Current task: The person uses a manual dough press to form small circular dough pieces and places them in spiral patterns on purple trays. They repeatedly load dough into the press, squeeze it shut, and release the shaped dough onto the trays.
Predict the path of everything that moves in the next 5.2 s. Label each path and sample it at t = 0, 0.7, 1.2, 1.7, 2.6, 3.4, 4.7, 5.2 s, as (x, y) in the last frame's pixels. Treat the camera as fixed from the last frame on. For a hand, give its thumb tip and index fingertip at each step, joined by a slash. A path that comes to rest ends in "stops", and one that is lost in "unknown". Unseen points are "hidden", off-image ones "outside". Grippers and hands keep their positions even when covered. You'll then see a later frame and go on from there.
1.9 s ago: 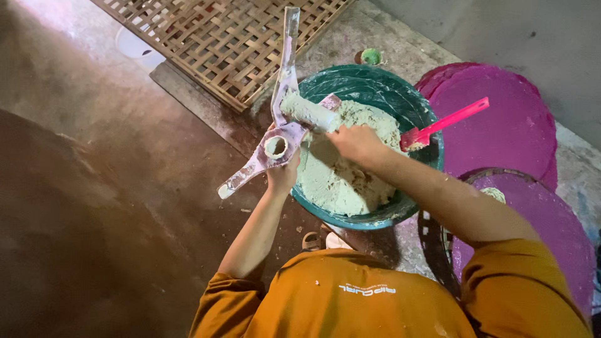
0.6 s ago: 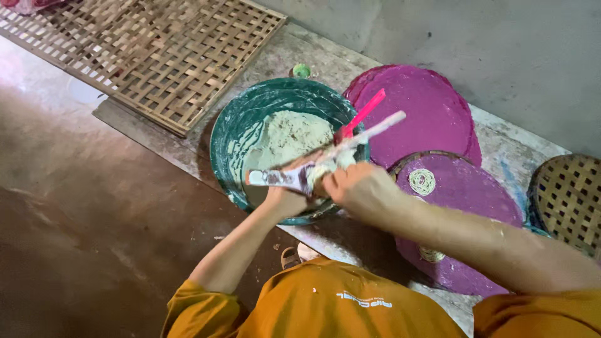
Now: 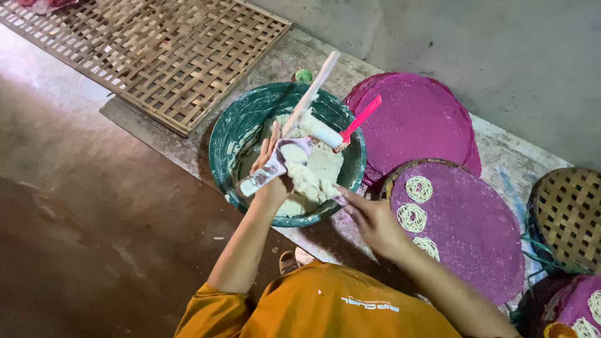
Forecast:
manual dough press: (291, 148) (312, 175) (293, 175) (264, 155) (243, 110) (486, 323) (490, 280) (478, 259)
thin wooden dough stick: (324, 191) (327, 183) (313, 183) (291, 146) (291, 174) (283, 180) stops
left hand: (300, 163)/(293, 136) (318, 190)/(314, 151) (303, 192)/(301, 159) (278, 164)/(266, 134) (257, 146)/(257, 135) outside/(490, 323) (429, 193)/(446, 191) (428, 202)/(443, 187)
right hand: (349, 205)/(340, 185) (341, 191)/(343, 187) (345, 194)/(337, 185) (324, 177)/(314, 161) (311, 171)/(305, 146) outside (542, 337)/(482, 309) (523, 283)/(483, 301)

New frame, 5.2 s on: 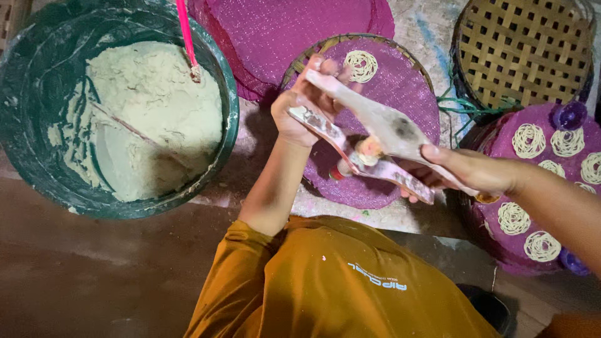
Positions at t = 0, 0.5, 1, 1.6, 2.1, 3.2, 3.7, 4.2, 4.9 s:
manual dough press: (377, 144) (371, 132) (369, 123) (389, 114) (395, 113) (389, 95) (420, 85) (410, 75) (406, 75)
left hand: (302, 100)/(313, 71) (288, 76)/(302, 74) (286, 68)/(301, 69) (310, 162)/(314, 129) (308, 38)/(335, 46) (335, 39)/(359, 56) (338, 119)/(345, 86) outside/(361, 19) (346, 3)/(360, 22)
right hand: (426, 150)/(399, 176) (407, 147)/(401, 179) (404, 139)/(400, 169) (425, 142)/(404, 154) (426, 125)/(411, 160) (421, 112)/(413, 134) (447, 110)/(432, 128) (437, 93)/(430, 122) (434, 89)/(433, 118)

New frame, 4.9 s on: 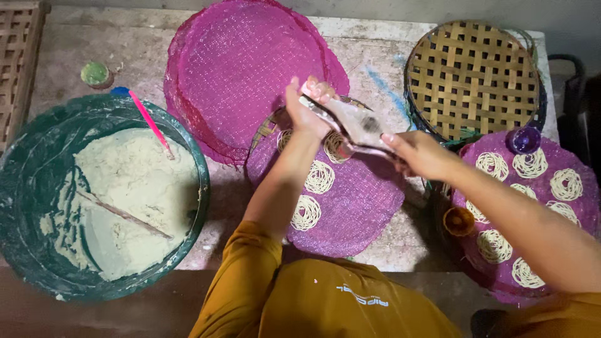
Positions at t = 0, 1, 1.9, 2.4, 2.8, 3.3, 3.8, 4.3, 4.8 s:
manual dough press: (358, 125) (389, 128) (351, 202) (361, 192) (380, 174) (319, 266) outside (95, 266) outside
thin wooden dough stick: (125, 214) (125, 214) (125, 214) (125, 214) (125, 214) (125, 214) (125, 214) (117, 198) (109, 183)
left hand: (293, 74)/(308, 87) (324, 129)/(325, 107) (268, 153)/(291, 173) (291, 151)/(313, 160) (333, 191)/(329, 176) (319, 271)/(331, 246) outside (85, 298)/(99, 282) (25, 228)/outside
right hand: (384, 134)/(393, 158) (414, 153)/(408, 172) (382, 215)/(383, 217) (394, 205)/(398, 216) (407, 194)/(408, 208) (376, 303)/(380, 260) outside/(309, 336) (130, 192)/(110, 198) (138, 192)/(140, 181)

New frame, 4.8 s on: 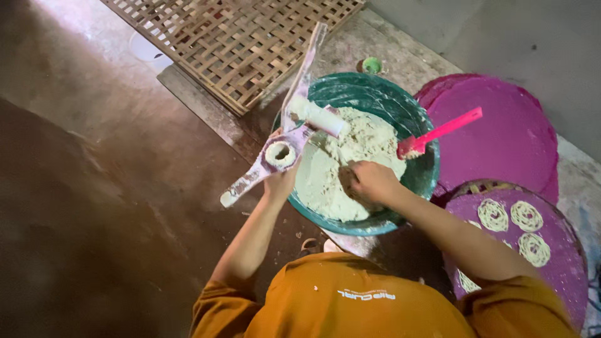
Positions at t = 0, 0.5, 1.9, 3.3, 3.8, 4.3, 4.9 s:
manual dough press: (289, 141) (288, 143) (370, 177) (358, 188) (349, 179) (345, 159) (366, 144)
thin wooden dough stick: (340, 156) (326, 156) (414, 194) (403, 205) (391, 198) (374, 170) (362, 184)
left hand: (300, 152)/(289, 135) (301, 153)/(288, 135) (377, 193)/(372, 168) (369, 202)/(373, 174) (361, 192)/(358, 170) (355, 172)/(349, 144) (364, 188)/(369, 173)
right hand: (354, 177)/(357, 169) (339, 172)/(339, 167) (463, 228)/(457, 210) (477, 244)/(470, 230) (445, 226)/(436, 215) (404, 205)/(395, 181) (456, 190)/(430, 151)

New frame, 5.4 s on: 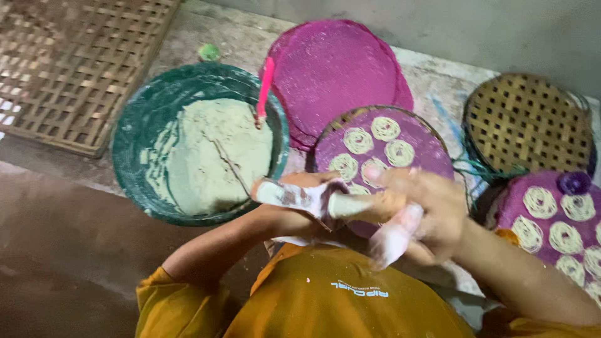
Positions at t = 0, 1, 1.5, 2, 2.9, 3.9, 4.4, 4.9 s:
manual dough press: (347, 207) (555, 192) (522, 196) (421, 220) (418, 176) (432, 166) (456, 222) (456, 213)
left hand: (340, 230)/(345, 202) (351, 228)/(331, 206) (331, 167)/(330, 146) (366, 150)/(401, 136) (356, 123)/(368, 130) (371, 180)/(370, 165) (393, 150)/(415, 160) (394, 151)/(407, 163)
right hand: (388, 227)/(390, 208) (518, 252)/(503, 209) (496, 251)/(480, 209) (467, 235)/(426, 252) (446, 195)/(443, 222) (456, 196)/(441, 209) (490, 238)/(470, 266) (486, 232)/(479, 257)

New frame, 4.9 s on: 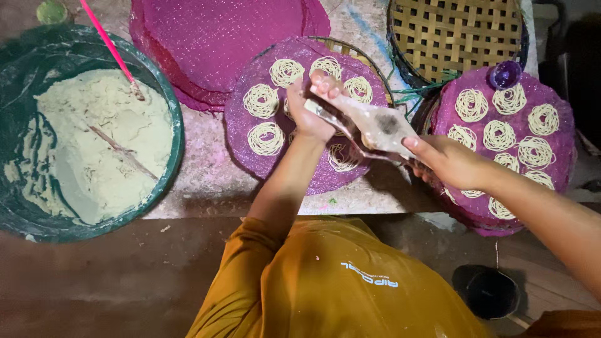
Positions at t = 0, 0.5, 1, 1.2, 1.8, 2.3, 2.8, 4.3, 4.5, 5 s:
manual dough press: (376, 129) (376, 124) (390, 111) (397, 102) (317, 146) (314, 147) (324, 132) (458, 137) (468, 141) (465, 134)
round pink mesh sheet: (225, 30) (225, 30) (225, 30) (225, 30) (225, 30) (225, 30) (225, 30) (217, 1) outside (296, 82)
left hand: (295, 75)/(312, 86) (304, 70)/(319, 77) (341, 131)/(338, 117) (328, 145)/(326, 114) (227, 108)/(252, 123) (227, 108)/(249, 123) (254, 106)/(287, 110) (198, 30)/(193, 35) outside (327, 136)/(335, 124)
right hand: (407, 140)/(409, 167) (409, 136)/(412, 159) (420, 133)/(412, 151) (426, 129)/(415, 150) (355, 151)/(362, 170) (351, 151)/(363, 171) (358, 139)/(356, 148) (463, 183)/(425, 166) (468, 182)/(437, 159) (472, 172)/(434, 156)

